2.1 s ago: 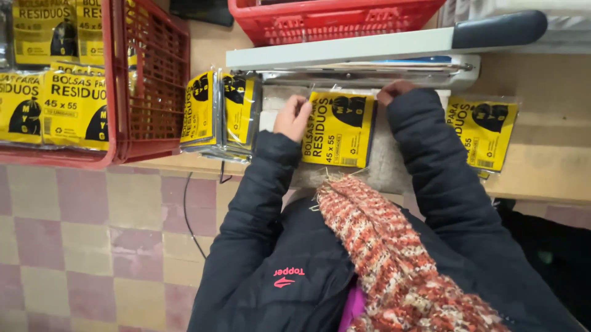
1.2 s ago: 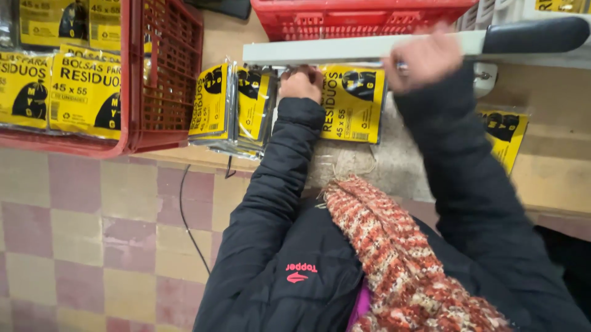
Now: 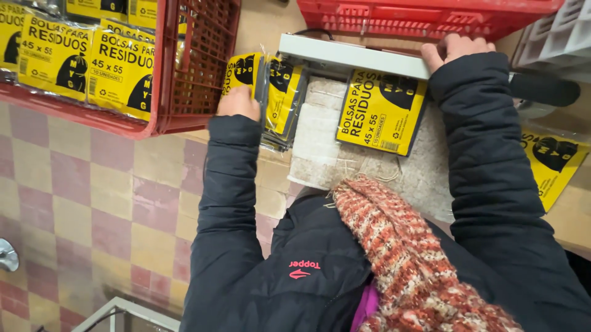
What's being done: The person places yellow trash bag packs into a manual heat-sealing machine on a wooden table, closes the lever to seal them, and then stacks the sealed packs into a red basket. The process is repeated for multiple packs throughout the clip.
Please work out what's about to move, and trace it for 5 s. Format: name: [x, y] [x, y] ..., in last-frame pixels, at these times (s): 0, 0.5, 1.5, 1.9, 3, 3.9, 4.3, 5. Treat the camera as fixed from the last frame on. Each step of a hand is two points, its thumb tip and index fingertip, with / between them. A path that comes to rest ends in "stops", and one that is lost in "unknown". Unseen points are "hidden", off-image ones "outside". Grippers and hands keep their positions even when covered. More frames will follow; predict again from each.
grey heat sealer lever with black handle: [425, 66] [432, 61] [453, 26] [453, 26] [453, 26] [422, 67] [421, 66] [434, 42]
yellow trash bag pack: [381, 112] [381, 112] [523, 130] [554, 137] stops
yellow trash bag pack: [242, 81] [259, 82] [350, 119] [357, 124] [384, 86] [383, 103] stops
yellow trash bag pack: hidden hidden [242, 87] [242, 87] [242, 87] [246, 82] [286, 97] [328, 109]
left hand: [254, 97]/[251, 94] [277, 94]/[271, 97] [326, 102]/[324, 87] [334, 108]/[333, 96] [357, 60]/[347, 65] [262, 99]/[248, 90] [307, 113]/[299, 116] [312, 98]/[301, 89]
right hand: [426, 48]/[445, 49] [436, 49]/[453, 50] [548, 144]/[563, 151] [581, 144]/outside [423, 63]/[434, 64] [434, 40]/[446, 44] [430, 37]/[443, 39] [432, 34]/[446, 33]

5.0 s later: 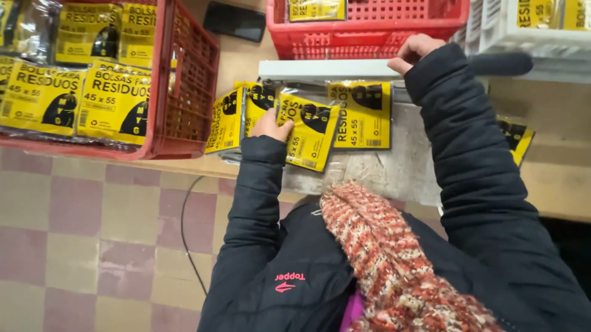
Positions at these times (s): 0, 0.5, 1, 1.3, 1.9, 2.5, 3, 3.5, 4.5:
grey heat sealer lever with black handle: [392, 68] [422, 58] [422, 58] [422, 58] [410, 62] [378, 86] [378, 94] [380, 84] [404, 44]
yellow trash bag pack: [361, 114] [371, 111] [500, 141] stops
yellow trash bag pack: [307, 132] [310, 135] [355, 143] [366, 132] [358, 119] [358, 126] [358, 126] [358, 126] [340, 95]
yellow trash bag pack: [226, 120] [226, 120] [226, 120] [226, 120] [226, 120] [226, 120] [232, 114] [319, 137] [310, 142]
left hand: [291, 123]/[280, 116] [293, 125]/[287, 114] [331, 133]/[331, 122] [336, 119]/[335, 115] [328, 102]/[318, 107] [277, 119]/[266, 126] [250, 139]/[244, 134] [306, 131]/[286, 115] [291, 131]/[292, 120]
right hand: [391, 61]/[403, 60] [398, 114]/[413, 104] [507, 149]/[525, 149] [390, 120]/[397, 116] [389, 75]/[402, 74] [389, 67]/[404, 72] [394, 73]/[407, 76] [397, 63]/[408, 66] [384, 123]/[394, 114]

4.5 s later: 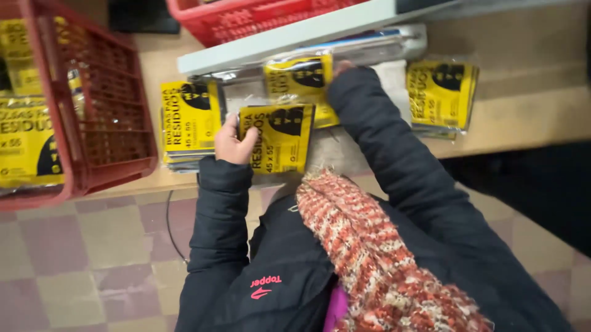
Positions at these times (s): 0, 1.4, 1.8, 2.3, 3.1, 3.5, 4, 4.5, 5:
grey heat sealer lever with black handle: [332, 25] [332, 25] [327, 48] [323, 61] [325, 62] [326, 51] [353, 30] stops
yellow trash bag pack: [300, 83] [466, 90] stops
yellow trash bag pack: [275, 138] [315, 95] [315, 101] [314, 105] [314, 105] [314, 105] [325, 90] [451, 94] [441, 94]
yellow trash bag pack: [191, 114] [191, 114] [191, 114] [201, 111] [212, 120] [215, 120] [229, 114] [337, 145] [319, 123]
left hand: [255, 130]/[254, 118] [285, 76]/[277, 81] [284, 79]/[276, 82] [187, 118]/[172, 115] [187, 104]/[177, 108] [200, 107]/[193, 105] [214, 119]/[207, 111] [307, 142]/[301, 131] [282, 96]/[282, 99]
right hand: [350, 102]/[358, 91] [341, 75]/[350, 72] [328, 32]/[342, 30] [342, 45]/[350, 45] [343, 37]/[348, 36] [342, 32]/[352, 32] [371, 91]/[384, 73] [409, 121]/[413, 89] [350, 85]/[351, 82]

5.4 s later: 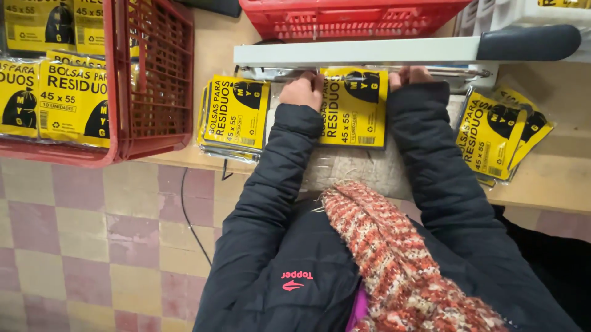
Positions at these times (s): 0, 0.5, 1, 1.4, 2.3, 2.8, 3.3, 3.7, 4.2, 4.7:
grey heat sealer lever with black handle: [406, 50] [388, 54] [375, 69] [378, 73] [376, 68] [396, 75] [444, 57] stops
yellow trash bag pack: [532, 124] [532, 124] [532, 124] [532, 124] [532, 124] [532, 124] [532, 124] [532, 124] outside outside
yellow trash bag pack: [353, 107] [359, 108] [355, 116] [360, 118] [360, 118] [360, 118] [372, 121] [515, 141] [526, 161] [505, 165]
yellow trash bag pack: [237, 112] [237, 112] [237, 112] [242, 113] [243, 113] [238, 134] [279, 151] [364, 166] [341, 132] [341, 132]
stack of yellow trash bag packs: hidden hidden hidden hidden hidden hidden hidden hidden [524, 173] [506, 164]
left hand: [322, 77]/[314, 82] [340, 94]/[329, 87] [379, 160]/[389, 123] [255, 113]/[242, 102] [225, 99]/[216, 97] [217, 129]/[209, 118] [258, 150]/[253, 138] [344, 155]/[345, 146] [412, 163]/[423, 145] [470, 168]/[474, 159]
right hand: [392, 76]/[400, 77] [380, 32]/[396, 35] [380, 41]/[394, 44] [388, 47]/[399, 50] [388, 44]/[397, 41] [418, 57]/[421, 62] [399, 124]/[410, 115] [518, 147]/[538, 144] [587, 136]/outside [523, 146]/[537, 142]

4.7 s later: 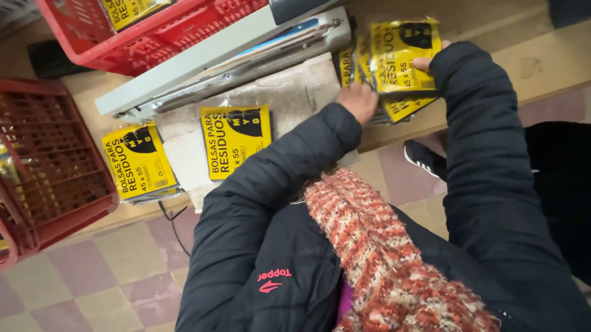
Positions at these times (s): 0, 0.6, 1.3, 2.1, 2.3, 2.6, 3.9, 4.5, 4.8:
grey heat sealer lever with black handle: [224, 44] [224, 44] [224, 44] [224, 44] [224, 44] [224, 44] [218, 55] [230, 48] [226, 50]
yellow trash bag pack: [404, 57] [386, 65] hidden hidden hidden hidden hidden hidden hidden
yellow trash bag pack: [236, 139] [236, 139] [236, 139] [236, 139] [236, 139] [252, 119] [239, 101] [235, 97] [235, 97]
yellow trash bag pack: [139, 160] [139, 160] [139, 160] [139, 160] [139, 160] [139, 160] [139, 160] [152, 151] [155, 152]
stack of yellow trash bag packs: [388, 90] [381, 83] [415, 7] outside [77, 26] stops
left hand: [370, 107]/[368, 97] [367, 101]/[353, 89] [332, 33]/outside outside [85, 44]/[78, 32] [216, 118]/[203, 120] [202, 95]/[195, 99] [133, 152]/[110, 157] [128, 153]/[120, 158]
right hand: [413, 61]/[426, 52] [393, 86]/[406, 77] outside outside outside [292, 90]/[303, 84] [218, 30]/[235, 23] [228, 43]/[253, 26] [226, 46]/[251, 27]

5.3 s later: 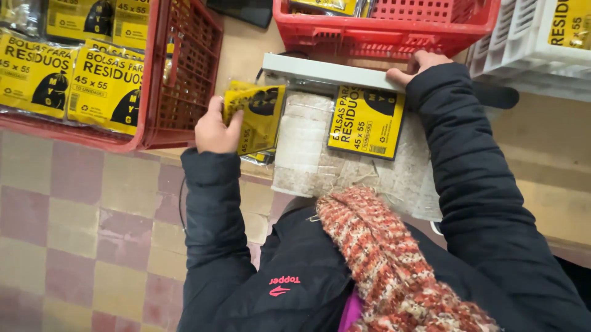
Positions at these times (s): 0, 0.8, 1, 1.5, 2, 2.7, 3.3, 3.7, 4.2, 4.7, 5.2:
grey heat sealer lever with black handle: [388, 80] [408, 57] [408, 57] [408, 57] [408, 57] [432, 86] [394, 103] [398, 105] [400, 105] [452, 90] [452, 90]
yellow trash bag pack: [366, 121] [358, 113] [390, 127] [506, 170] [525, 193] stops
yellow trash bag pack: [254, 119] [279, 161] [308, 162] [377, 151] [375, 151] [371, 135] [373, 146] [373, 146] [373, 146] [373, 146] [436, 142]
yellow trash bag pack: hidden [255, 119] [255, 119] [255, 119] [255, 119] [255, 119] [255, 119] [259, 134] [263, 136] [250, 162] [326, 154]
left hand: [240, 111]/[230, 102] [255, 149]/[248, 136] [276, 151]/[271, 137] [332, 139]/[333, 128] [325, 120]/[325, 118] [335, 103]/[330, 103] [241, 133]/[216, 122] [245, 131]/[221, 123] [246, 123]/[233, 114] [235, 151]/[228, 141] [285, 149]/[278, 137]
right hand: [390, 76]/[414, 74] [375, 115]/[396, 107] [411, 128]/[427, 125] [523, 168]/[552, 163] [406, 125]/[404, 122] [415, 75]/[415, 76] [402, 82]/[416, 85] [404, 84]/[418, 86] [404, 78]/[416, 74] [410, 126]/[412, 119] [453, 145]/[471, 142]

